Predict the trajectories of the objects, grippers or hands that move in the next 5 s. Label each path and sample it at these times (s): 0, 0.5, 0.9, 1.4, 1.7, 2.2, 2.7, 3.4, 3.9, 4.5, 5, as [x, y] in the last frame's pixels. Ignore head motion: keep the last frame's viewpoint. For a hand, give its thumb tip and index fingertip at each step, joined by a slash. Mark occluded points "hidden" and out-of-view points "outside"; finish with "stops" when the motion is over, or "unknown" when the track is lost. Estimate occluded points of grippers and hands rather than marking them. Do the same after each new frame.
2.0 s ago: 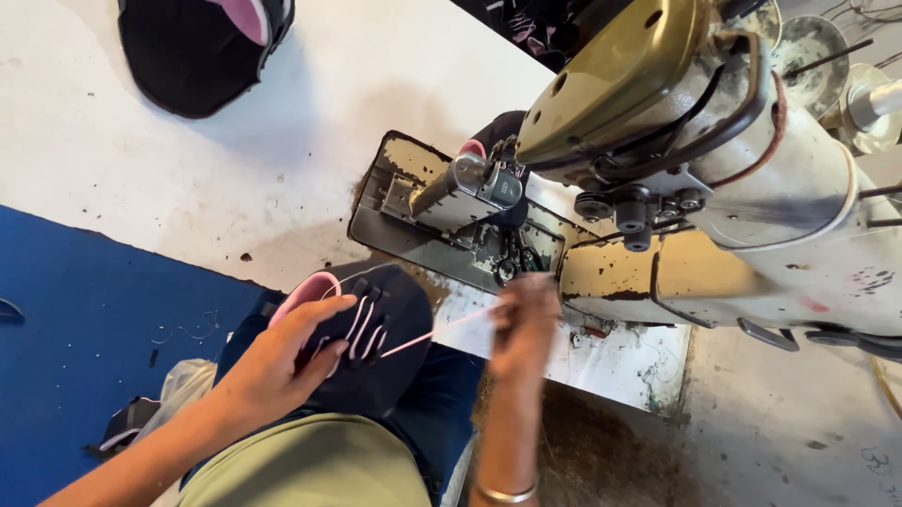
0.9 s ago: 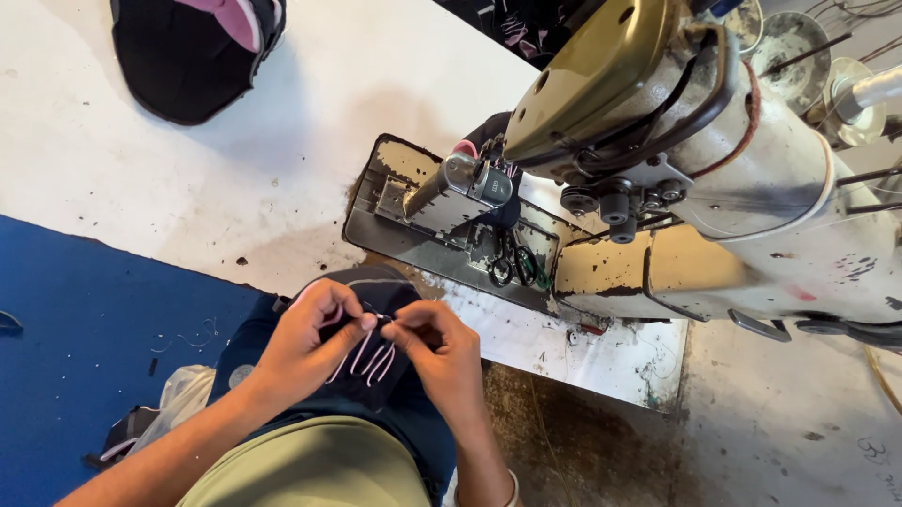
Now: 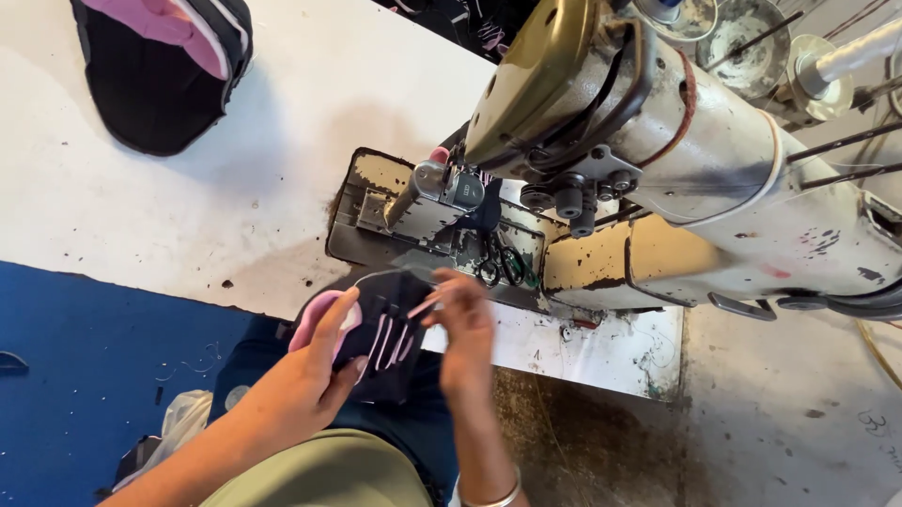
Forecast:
pink shoelace: [393, 338] [381, 322] [380, 329] [374, 328] [372, 327] [364, 328] [374, 323] [378, 350] [370, 346] [366, 355] [362, 364]
left hand: [360, 365]/[349, 292] [341, 344]/[359, 309] [358, 397]/[371, 317] [351, 380]/[366, 312] [343, 370]/[368, 317] [340, 356]/[350, 291] [352, 355]/[359, 284] [362, 345]/[363, 315] [354, 334]/[359, 308] [343, 320]/[344, 311] [355, 337]/[356, 312]
right hand: [449, 291]/[447, 283] [432, 335]/[433, 333] [382, 372]/[383, 357] [369, 376]/[372, 360] [364, 385]/[364, 361] [365, 382]/[354, 360] [373, 355]/[379, 347] [404, 317]/[401, 314] [393, 324]/[391, 315] [383, 330]/[381, 325] [380, 339]/[406, 332]

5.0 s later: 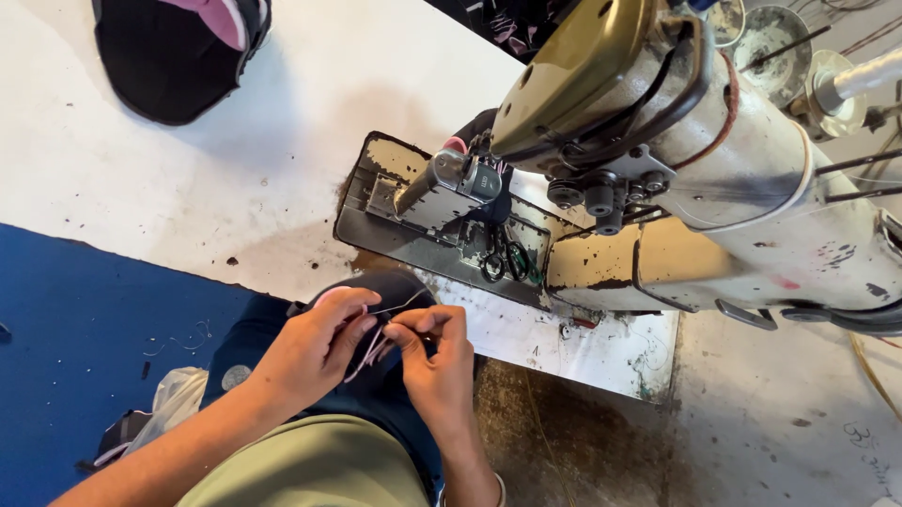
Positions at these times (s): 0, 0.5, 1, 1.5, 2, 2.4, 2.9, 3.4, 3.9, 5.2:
black shoe upper with pink lining: [374, 332] [376, 354] [378, 363] [384, 381] [402, 369] [387, 394] [368, 387] [365, 376] [386, 344] [391, 364]
pink shoelace: [372, 349] [375, 361] [375, 369] [390, 375] [414, 357] [395, 380] [379, 366] [371, 359] [379, 349] [401, 354]
left hand: [367, 322]/[370, 297] [373, 341]/[383, 324] [374, 341]/[376, 324] [374, 330]/[369, 323] [394, 386]/[387, 305] [376, 389]/[388, 323] [357, 345]/[374, 314] [355, 339]/[365, 304] [359, 334]/[366, 297] [367, 409]/[361, 301]
right hand: [392, 326]/[419, 320] [408, 334]/[418, 332] [401, 340]/[412, 338] [396, 350]/[422, 328] [504, 312]/[499, 307] [431, 358]/[431, 350] [415, 336]/[415, 328] [425, 326]/[433, 308] [367, 387]/[378, 348] [470, 347]/[474, 342]

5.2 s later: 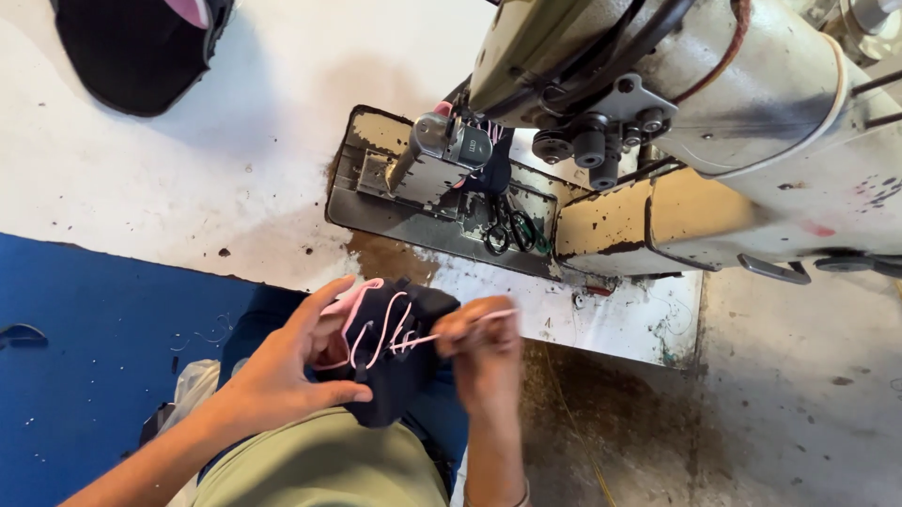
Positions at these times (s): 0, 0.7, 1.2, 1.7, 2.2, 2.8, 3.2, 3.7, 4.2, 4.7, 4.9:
black shoe upper with pink lining: [389, 345] [392, 316] [414, 328] [398, 337] [410, 354] [391, 318] [387, 300] [382, 304] [386, 310] [398, 306] [403, 311]
pink shoelace: [397, 334] [385, 325] [402, 336] [392, 337] [415, 349] [392, 330] [389, 319] [379, 323] [377, 335] [408, 322] [419, 315]
left hand: [365, 393]/[352, 281] [366, 379]/[360, 284] [384, 382]/[377, 298] [372, 391]/[371, 298] [383, 409]/[389, 320] [374, 313]/[365, 280] [374, 309]/[377, 266] [365, 312]/[382, 278] [392, 303]/[395, 278] [404, 339]/[383, 263] [383, 340]/[371, 271]
right hand: [471, 322]/[476, 317] [396, 389]/[399, 372] [411, 380]/[426, 352] [397, 381]/[392, 371] [488, 320]/[474, 319] [421, 311]/[415, 303] [410, 309]/[416, 303] [396, 305]/[406, 295] [397, 312]/[406, 302] [422, 298]/[425, 290] [453, 285]/[448, 283]

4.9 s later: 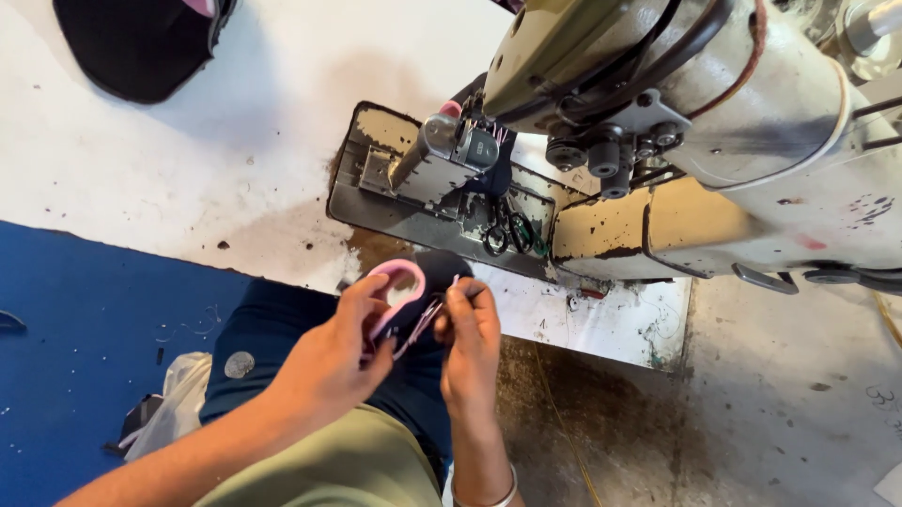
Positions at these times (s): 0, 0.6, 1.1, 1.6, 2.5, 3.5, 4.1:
black shoe upper with pink lining: [409, 317] [379, 363] [376, 371] [375, 365] [421, 326] [442, 214] [440, 219]
pink shoelace: [424, 321] [394, 350] [390, 354] [391, 351] [431, 316] [452, 197] [451, 199]
left hand: [388, 345]/[379, 276] [367, 329]/[394, 289] [388, 323]/[395, 294] [386, 327]/[385, 301] [414, 286]/[416, 255] [440, 154]/[445, 140] [439, 152]/[443, 139]
right hand: [459, 292]/[453, 290] [426, 320]/[423, 309] [416, 335]/[420, 323] [442, 322]/[445, 287] [446, 285]/[447, 279] [474, 168]/[482, 143] [468, 160]/[479, 124]

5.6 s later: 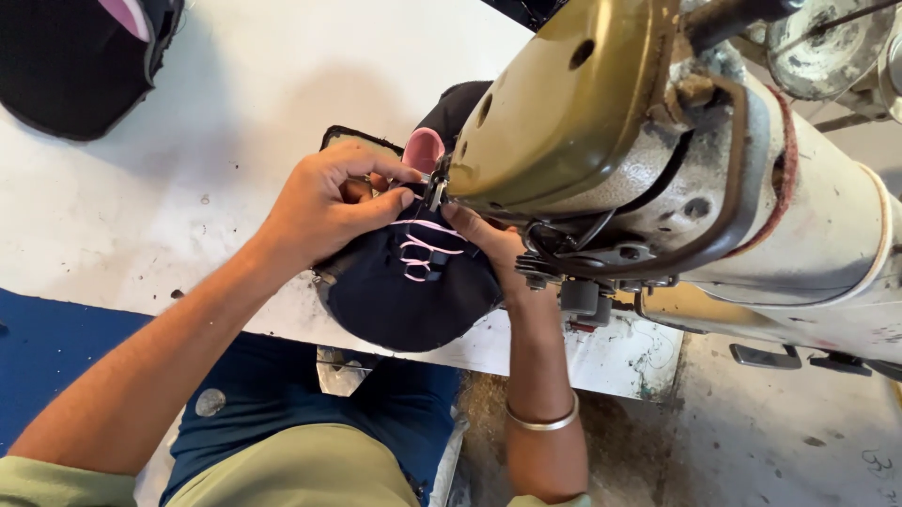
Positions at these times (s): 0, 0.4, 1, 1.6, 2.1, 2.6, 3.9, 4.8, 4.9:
pink shoelace: [423, 248] [420, 248] [418, 244] [421, 238] [420, 239] [423, 238] [421, 232] [417, 230] [415, 227]
left hand: [402, 200]/[412, 184] [402, 203]/[408, 183] [403, 195]/[406, 178] [399, 192]/[402, 174] [402, 189]/[403, 174] [407, 185]/[409, 171] [400, 187]/[407, 170] [416, 245]/[404, 178] [414, 230]/[403, 176]
right hand: [448, 204]/[465, 173] [445, 218]/[448, 199] [442, 206]/[452, 174] [444, 201]/[457, 165] [449, 201]/[463, 165] [454, 199]/[457, 172] [647, 303]/[662, 324] [683, 309]/[688, 330] [681, 308]/[685, 331]

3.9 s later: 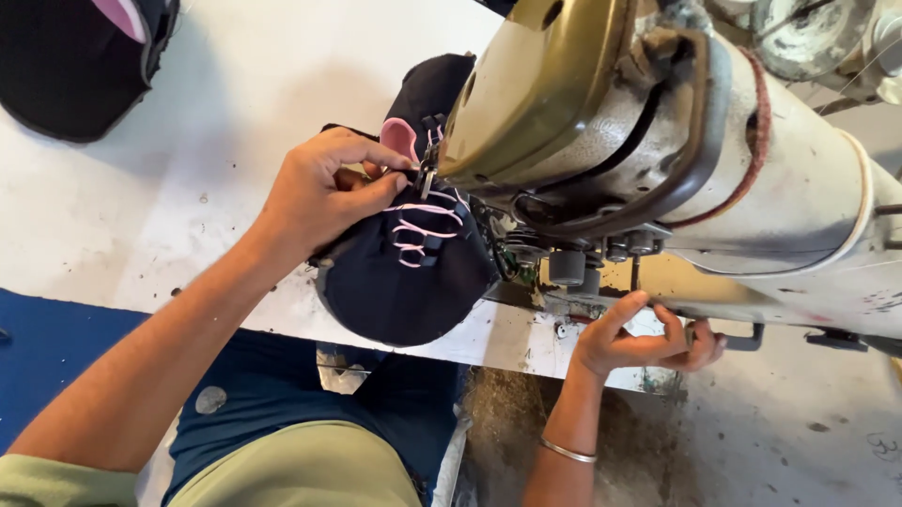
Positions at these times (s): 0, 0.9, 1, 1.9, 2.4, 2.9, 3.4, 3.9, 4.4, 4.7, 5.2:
pink shoelace: [420, 228] [416, 225] [414, 223] [413, 224] [412, 225] [415, 226] [426, 236] [422, 249] [416, 248] stops
left hand: [398, 184]/[404, 168] [415, 240]/[402, 174] [413, 225]/[401, 173] [416, 219]/[409, 174] [416, 220]/[412, 173] [417, 223]/[400, 174] [415, 247]/[393, 239] [424, 265]/[403, 226] [400, 215]/[393, 193] [400, 212]/[393, 189] [404, 207]/[393, 191]
right hand: [646, 294]/[661, 314] [681, 297]/[687, 318] [679, 296]/[684, 319] [677, 301]/[679, 320] [634, 304]/[639, 323] [678, 315]/[675, 331] outside [836, 388]/[832, 384] [442, 235]/[458, 217] [438, 226]/[447, 214] [455, 227]/[462, 218]

